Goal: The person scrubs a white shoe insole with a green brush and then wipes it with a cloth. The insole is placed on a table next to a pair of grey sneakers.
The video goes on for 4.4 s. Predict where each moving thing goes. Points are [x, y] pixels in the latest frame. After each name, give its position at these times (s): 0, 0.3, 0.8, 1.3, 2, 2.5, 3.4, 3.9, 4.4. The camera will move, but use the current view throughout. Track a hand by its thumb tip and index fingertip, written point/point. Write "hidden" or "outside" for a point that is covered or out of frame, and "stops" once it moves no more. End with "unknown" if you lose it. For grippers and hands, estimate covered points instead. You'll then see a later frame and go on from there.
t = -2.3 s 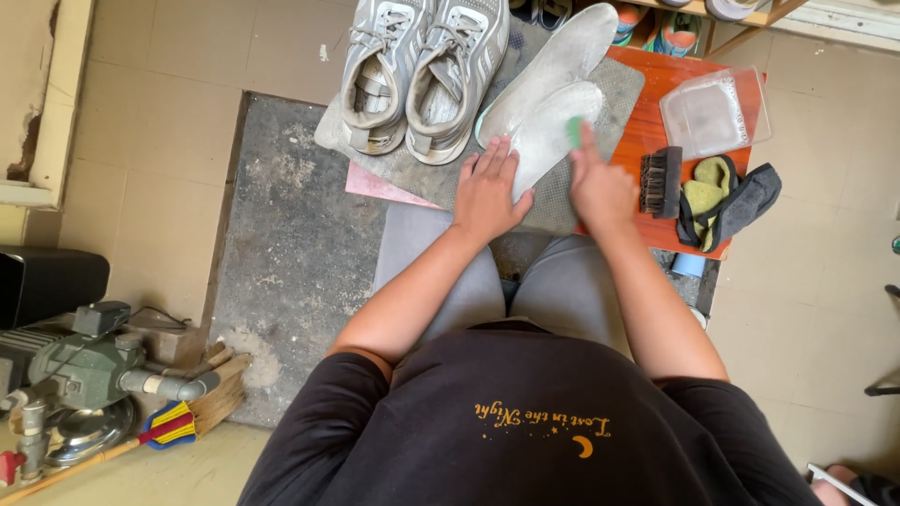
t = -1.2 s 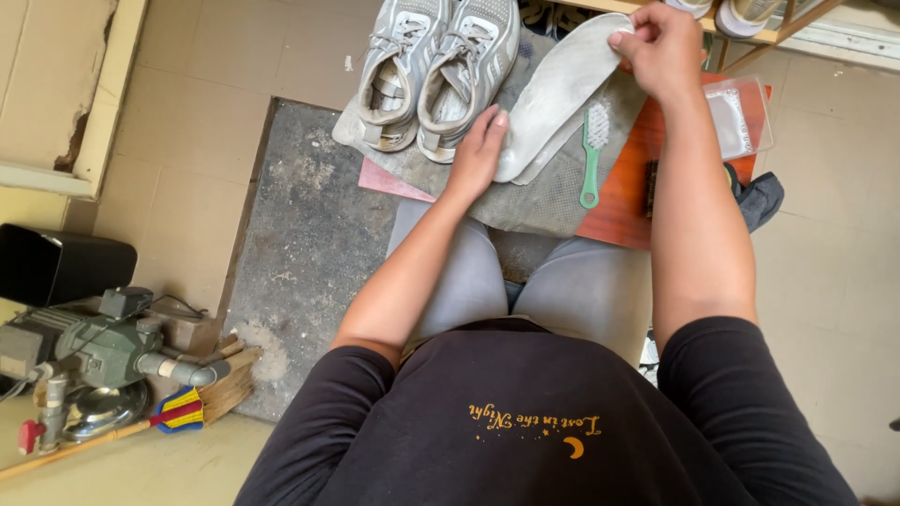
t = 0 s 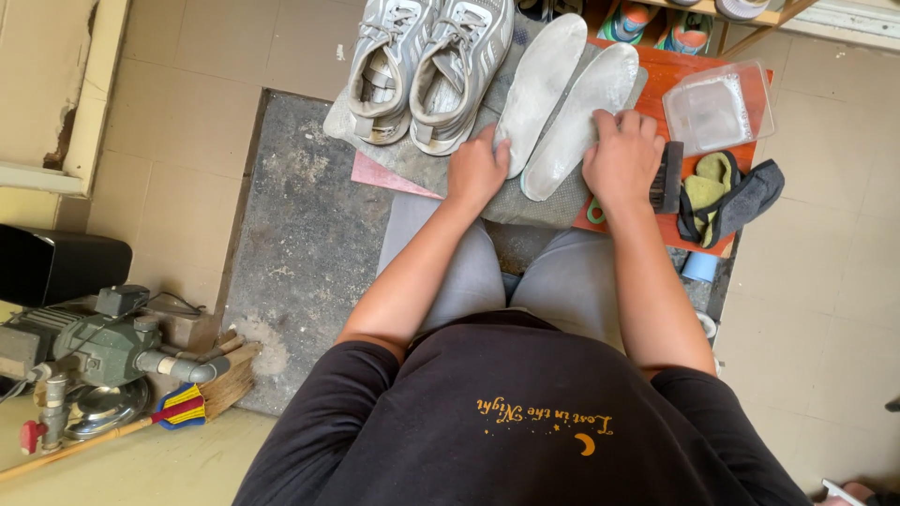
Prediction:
dark grey and yellow cloth: [727, 197] [727, 197] [727, 199] [757, 169] [553, 135] [549, 107] [578, 63] [559, 68] [585, 128]
left hand: [507, 145]/[498, 130] [559, 190]/[549, 149] [528, 188]/[522, 166] [525, 189]/[516, 172] [519, 190]/[506, 180] [521, 188]/[509, 174] [523, 187]/[511, 170] [528, 184]/[505, 190] [527, 179]/[506, 187]
right hand: [599, 149]/[598, 119] [618, 151]/[623, 124] [748, 189]/[809, 189] [810, 151]/[849, 123] [485, 143]/[486, 120] [510, 84]/[521, 70] outside [572, 69]/[591, 52] [531, 99]/[547, 97]

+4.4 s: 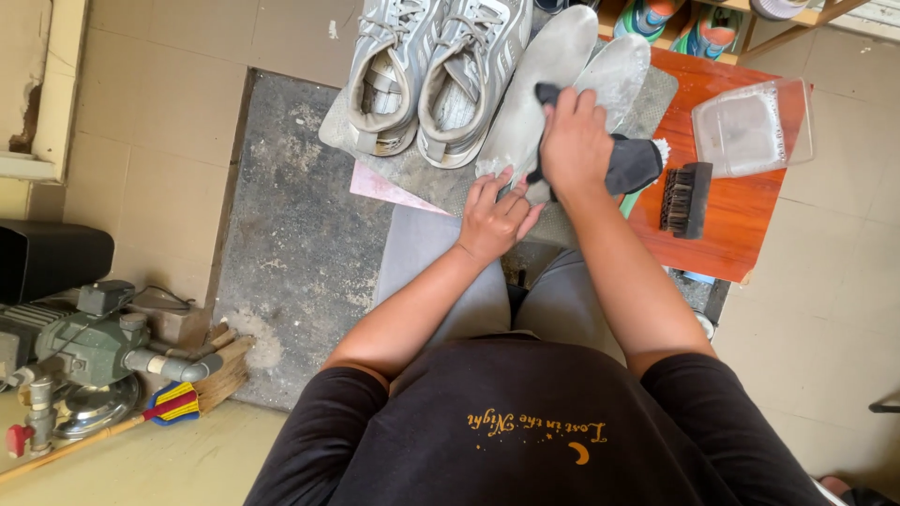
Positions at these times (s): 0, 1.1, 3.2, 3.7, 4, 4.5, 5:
white shoe insole: [534, 87] [534, 87] [575, 47] [516, 128] [512, 137] [510, 114] [510, 114]
dark grey and yellow cloth: [613, 157] [617, 134] hidden hidden hidden [572, 179] [574, 154]
left hand: [542, 200]/[519, 206] [539, 200]/[525, 202] [494, 96]/[479, 80] [476, 197]/[449, 168] [496, 207]/[455, 175] [514, 198]/[501, 168] [530, 210]/[509, 188]
right hand: [548, 108]/[565, 107] [518, 115]/[529, 110] unknown

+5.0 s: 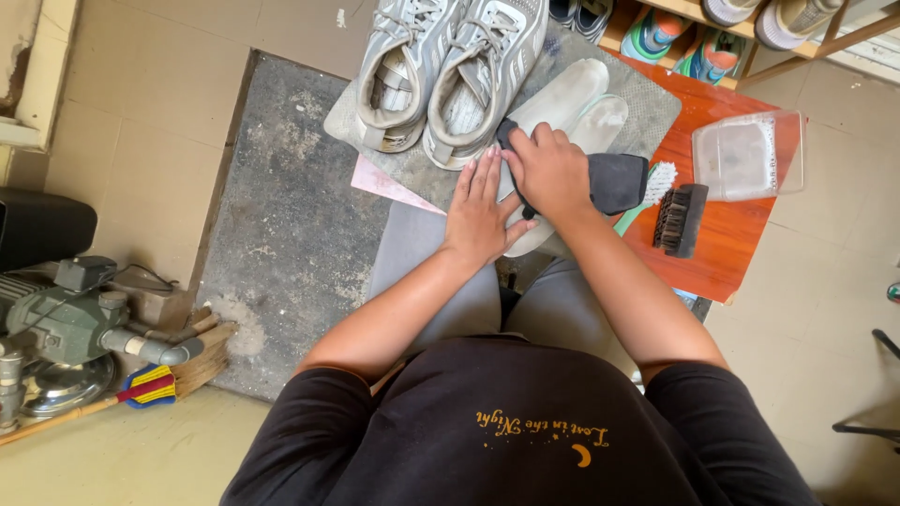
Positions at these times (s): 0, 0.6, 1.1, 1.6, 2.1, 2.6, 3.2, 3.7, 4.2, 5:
white shoe insole: [548, 110] [548, 110] [548, 110] [548, 110] [548, 110] [548, 110] [536, 186] [764, 69] [598, 124] [592, 138]
white shoe insole: [593, 132] [593, 132] [593, 132] [593, 132] [593, 132] [551, 189] [556, 208] [548, 133] [537, 121] [541, 109]
dark grey and yellow cloth: [598, 177] [590, 112] [631, 111] [623, 134] [638, 94] [696, 155] [702, 152] [702, 152] [702, 152] [690, 147]
left hand: [535, 222]/[515, 198] [535, 224]/[539, 178] [536, 224]/[540, 179] [537, 223]/[540, 177] [534, 225]/[538, 180] [498, 244]/[470, 248] [511, 264]/[478, 264] [486, 126]/[486, 121] [610, 23]/[609, 28] [569, 247]/[580, 210]
right hand: [507, 147]/[523, 140] [569, 55]/[586, 62] outside/[680, 15] [546, 81]/[562, 85] [677, 6]/[690, 13] [613, 135]/[602, 84] [559, 163]/[544, 144] [710, 88]/[729, 66] [582, 144]/[592, 131] [627, 192]/[672, 132]

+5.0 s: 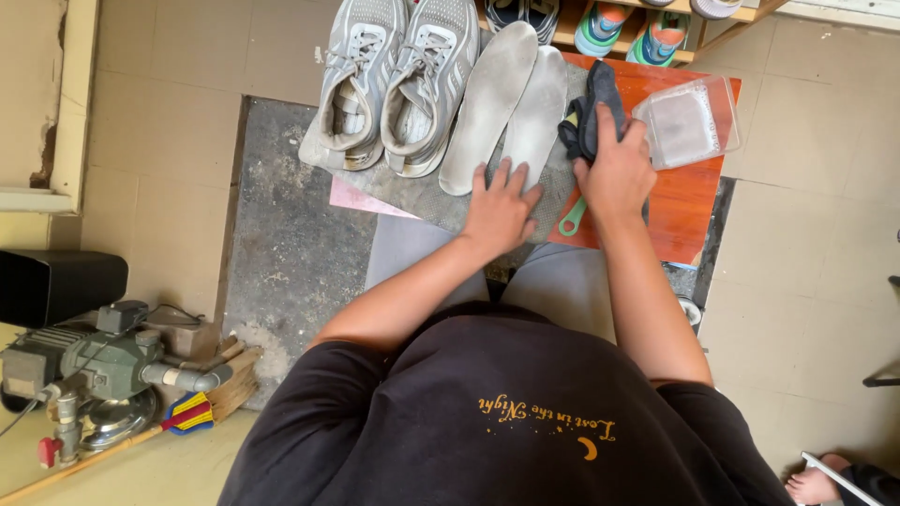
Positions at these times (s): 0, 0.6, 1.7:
green brush with white bristles: [574, 215] [574, 215] [603, 161]
dark grey and yellow cloth: [593, 115] [768, 118] [680, 182]
left hand: [533, 226]/[538, 190] [561, 219]/[561, 188] [586, 196]/[578, 184]
right hand: [578, 167]/[605, 105] [765, 157]/[812, 117] [655, 187]/[707, 180]

